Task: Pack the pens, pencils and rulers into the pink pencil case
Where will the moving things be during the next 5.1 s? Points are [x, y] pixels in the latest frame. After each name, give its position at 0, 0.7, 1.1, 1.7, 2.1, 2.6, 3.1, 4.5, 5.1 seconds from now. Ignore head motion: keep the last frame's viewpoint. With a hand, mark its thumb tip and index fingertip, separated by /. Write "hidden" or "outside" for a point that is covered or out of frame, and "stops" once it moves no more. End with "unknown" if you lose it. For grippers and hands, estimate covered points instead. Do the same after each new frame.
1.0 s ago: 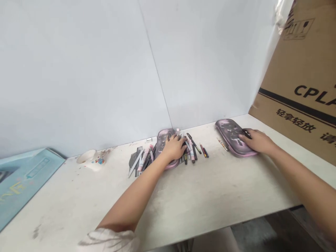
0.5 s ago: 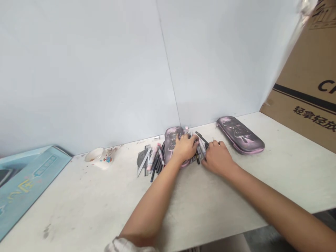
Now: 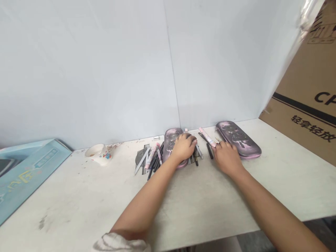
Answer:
thick pink marker: [193, 142] [182, 130] [195, 147] [193, 155] stops
bunch of black pens: [210, 150] [207, 142] [205, 141] [209, 148] [214, 149] stops
left hand: [197, 140]/[196, 140] [173, 114]/[176, 118] [197, 131]/[196, 132] [197, 137]/[201, 128] [201, 139]/[201, 140] [200, 137]/[200, 142] [201, 138]/[200, 142] [198, 139]/[199, 136] [198, 142]/[201, 140]
right hand: [214, 148]/[217, 149] [209, 151]/[211, 154] [202, 158]/[203, 153] [214, 144]/[213, 145] [218, 140]/[218, 145] [221, 141]/[216, 139] [219, 140]/[218, 140] [223, 140]/[219, 136] [215, 141]/[215, 145]

